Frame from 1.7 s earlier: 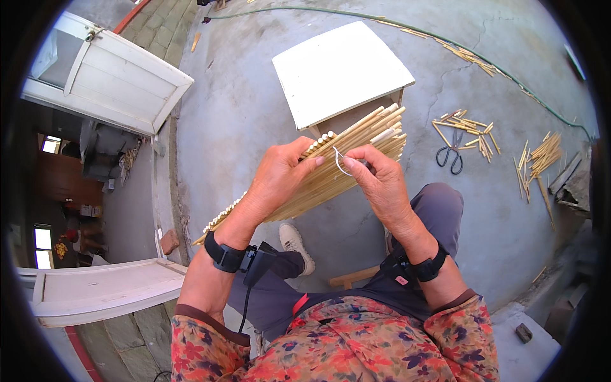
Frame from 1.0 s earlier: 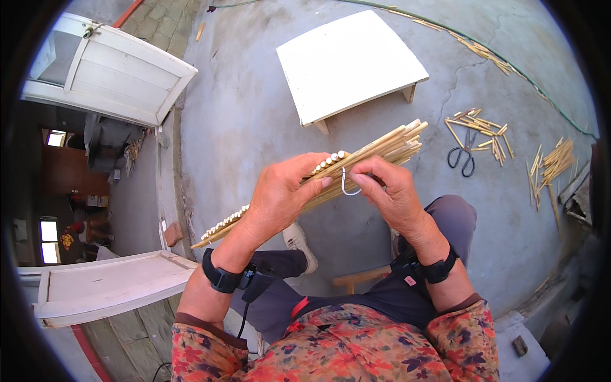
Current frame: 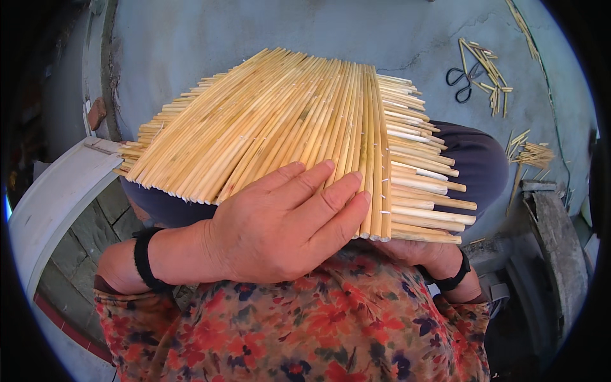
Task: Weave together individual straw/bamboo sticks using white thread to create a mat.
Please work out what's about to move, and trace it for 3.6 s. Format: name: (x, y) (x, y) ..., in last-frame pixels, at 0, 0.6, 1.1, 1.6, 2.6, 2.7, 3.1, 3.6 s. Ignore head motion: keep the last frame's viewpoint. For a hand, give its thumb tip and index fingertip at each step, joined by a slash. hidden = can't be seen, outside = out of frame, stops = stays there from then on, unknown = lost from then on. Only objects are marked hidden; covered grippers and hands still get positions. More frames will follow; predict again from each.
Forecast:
woven straw stick mat: (301, 138) (349, 30) (352, 17) (357, 21) (367, 21) (367, 21) (382, 45) (350, 119)
needle with white thread: hidden (458, 43) (500, 52) (442, 33) (440, 34) (442, 34) (449, 75) (428, 172)
left hand: (336, 211)/(359, 192) (414, 16)/(417, 6) (416, 1)/outside (411, 2)/outside (414, 5)/outside (414, 5)/outside (412, 44)/(417, 32) (416, 150)/(440, 126)
right hand: (365, 218)/(355, 204) (469, 70)/(470, 69) (527, 69)/(517, 58) (460, 32)/(460, 35) (447, 42)/(450, 15) (448, 43)/(450, 15) (459, 80)/(456, 56) (437, 177)/(433, 161)

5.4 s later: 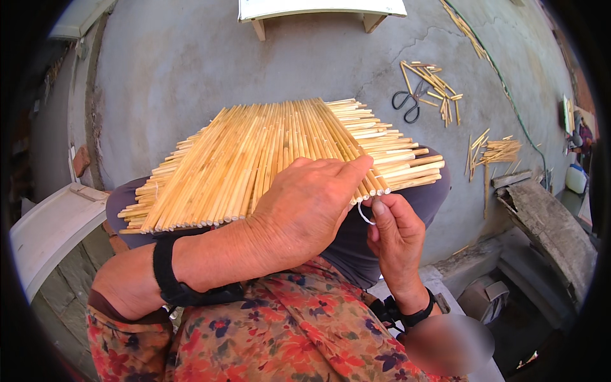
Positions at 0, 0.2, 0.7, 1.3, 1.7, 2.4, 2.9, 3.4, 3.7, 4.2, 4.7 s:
woven straw stick mat: (279, 153) (274, 156) (263, 162) (264, 160) (268, 160) (262, 164) (256, 160) (254, 161) (255, 160) (281, 157) (236, 157)
needle with white thread: (363, 213) (366, 209) (378, 185) (387, 193) (390, 186) (388, 189) hidden hidden hidden (362, 116) (238, 110)
left hand: (338, 203)/(369, 156) (344, 199)/(375, 147) (351, 188)/(370, 161) (363, 190)/(378, 166) (365, 190)/(381, 166) (368, 183)/(377, 168) (373, 189)/(380, 173) (386, 196)/(390, 175) (384, 184)/(390, 164) (318, 108)/(357, 70) (210, 111)/(234, 70)
right hand: (378, 200)/(365, 201) (380, 193)/(369, 196) (389, 177)/(385, 164) (394, 178)/(384, 164) (394, 169)/(383, 167) (396, 172)/(388, 173) (404, 161)/(398, 170) (408, 152)/(402, 164) (410, 138)/(401, 151) (494, 143)/(493, 125) (486, 92)/(440, 98)

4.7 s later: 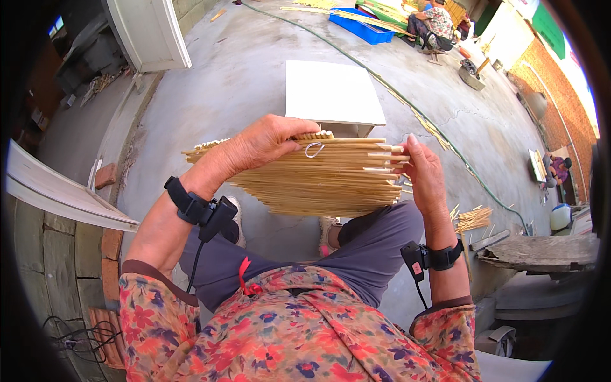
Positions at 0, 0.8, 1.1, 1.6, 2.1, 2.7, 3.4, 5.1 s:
woven straw stick mat: (305, 175) (255, 200) (253, 199) (255, 198) (252, 200) (250, 204) (246, 204) (243, 205)
needle with white thread: (314, 150) (296, 223) (302, 234) (303, 183) (261, 173) (265, 184) (300, 231) (294, 242)
left hand: (300, 147)/(319, 131) (278, 239)/(287, 227) (286, 243)/(292, 234) (284, 231)/(292, 218) (281, 242)/(282, 228) (278, 246)/(283, 238) (260, 242)/(262, 230) (260, 241)/(262, 236)
right hand: (413, 137)/(397, 148) (297, 225)/(299, 231) (300, 228)/(306, 236) (308, 151)/(302, 164) (270, 167)/(268, 183) (270, 181)/(272, 196) (304, 221)/(299, 216) (314, 234)/(294, 229)

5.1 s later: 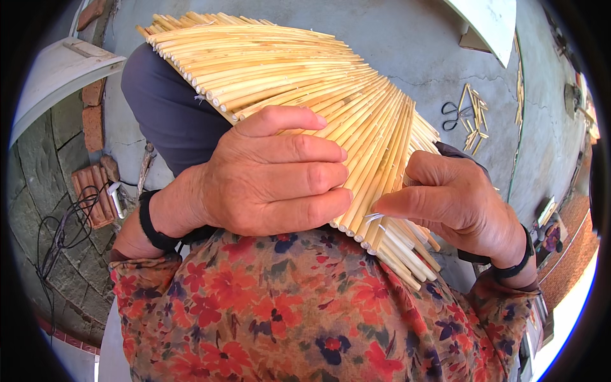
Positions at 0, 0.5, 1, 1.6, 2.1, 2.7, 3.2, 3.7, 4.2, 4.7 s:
woven straw stick mat: (310, 100) (312, 98) (354, 77) (359, 40) (344, 43) (340, 59) (355, 50) (341, 40) (333, 27) (327, 25)
needle with white thread: (374, 217) (379, 218) hidden hidden hidden (455, 58) (446, 65) (437, 73) (427, 81) (407, 77)
left hand: (323, 194)/(332, 191) (331, 193)/(338, 192) (408, 94)/(426, 72) (420, 39)/(437, 19) (406, 56)/(423, 34) (401, 76)/(417, 56) (424, 48)/(440, 28) (415, 60)/(430, 37) (406, 69)/(421, 46) (402, 65)/(417, 42)
right hand: (404, 220)/(386, 205) (415, 215)/(393, 203) (468, 107)/(456, 89) (482, 59)/(469, 45) (474, 72)/(456, 51) (460, 85)/(447, 68) (473, 62)/(466, 43) (478, 75)/(457, 55) (463, 79)/(448, 52) (434, 94)/(440, 42)

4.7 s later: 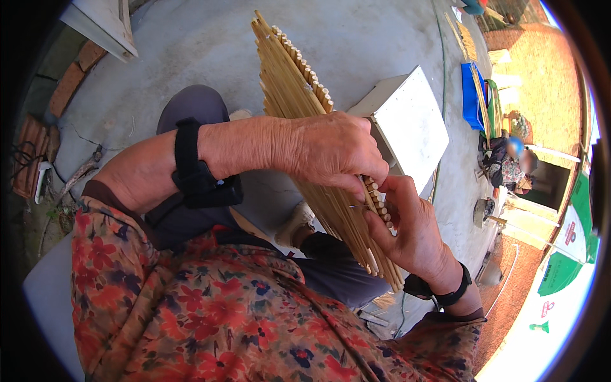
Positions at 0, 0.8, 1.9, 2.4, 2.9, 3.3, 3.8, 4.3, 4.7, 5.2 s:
woven straw stick mat: (323, 158) (345, 175) (361, 182) (351, 192) (342, 212) (329, 217) (314, 221) (317, 214) (308, 207) (315, 200)
needle with white thread: (356, 205) (390, 226) (383, 219) hidden hidden hidden hidden hidden hidden hidden
left hand: (356, 198)/(371, 187) (391, 209)/(397, 199) (395, 188)/(404, 180) (380, 209)/(394, 204) (359, 250)/(380, 253) (301, 278)/(310, 255) (296, 291)/(307, 279) (307, 275)/(305, 269) (317, 293)/(307, 283) (311, 282)/(307, 281)
right hand: (370, 218)/(383, 189) (403, 227)/(386, 234) (367, 237)/(355, 242) (404, 246)/(434, 238) (372, 253)/(382, 247) (344, 277)/(366, 262) (339, 297)/(358, 277) (332, 291)/(344, 258) (329, 284)/(338, 256) (324, 287)/(337, 259)

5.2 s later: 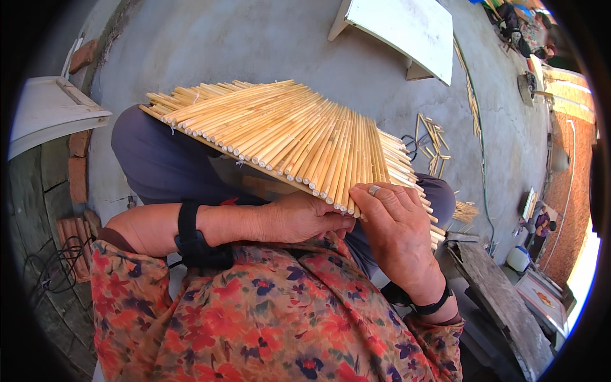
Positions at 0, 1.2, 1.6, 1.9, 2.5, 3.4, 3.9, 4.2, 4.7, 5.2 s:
woven straw stick mat: (301, 136) (305, 121) (319, 123) (328, 120) (321, 116) (323, 103) (343, 117) (343, 116) (322, 101) (310, 92)
needle with white thread: hidden (359, 185) (360, 155) (362, 143) (366, 154) (381, 149) (364, 124) (312, 107) hidden hidden
left hand: (347, 228)/(345, 227) (351, 192)/(353, 196) (352, 170)/(359, 169) (360, 157)/(369, 154) (365, 149)/(374, 142) (379, 132)/(379, 134) (363, 125)/(362, 128) (308, 111)/(303, 116) (259, 69)/(252, 76) (258, 28)/(256, 35)
right hand: (360, 228)/(356, 191) (390, 178)/(396, 139) (354, 206)/(362, 193) (347, 180)/(357, 161) (361, 188)/(364, 181) (400, 171)/(407, 167) (419, 214)/(428, 203) (433, 183)/(431, 179) (345, 219)/(346, 218) (330, 224)/(340, 223)

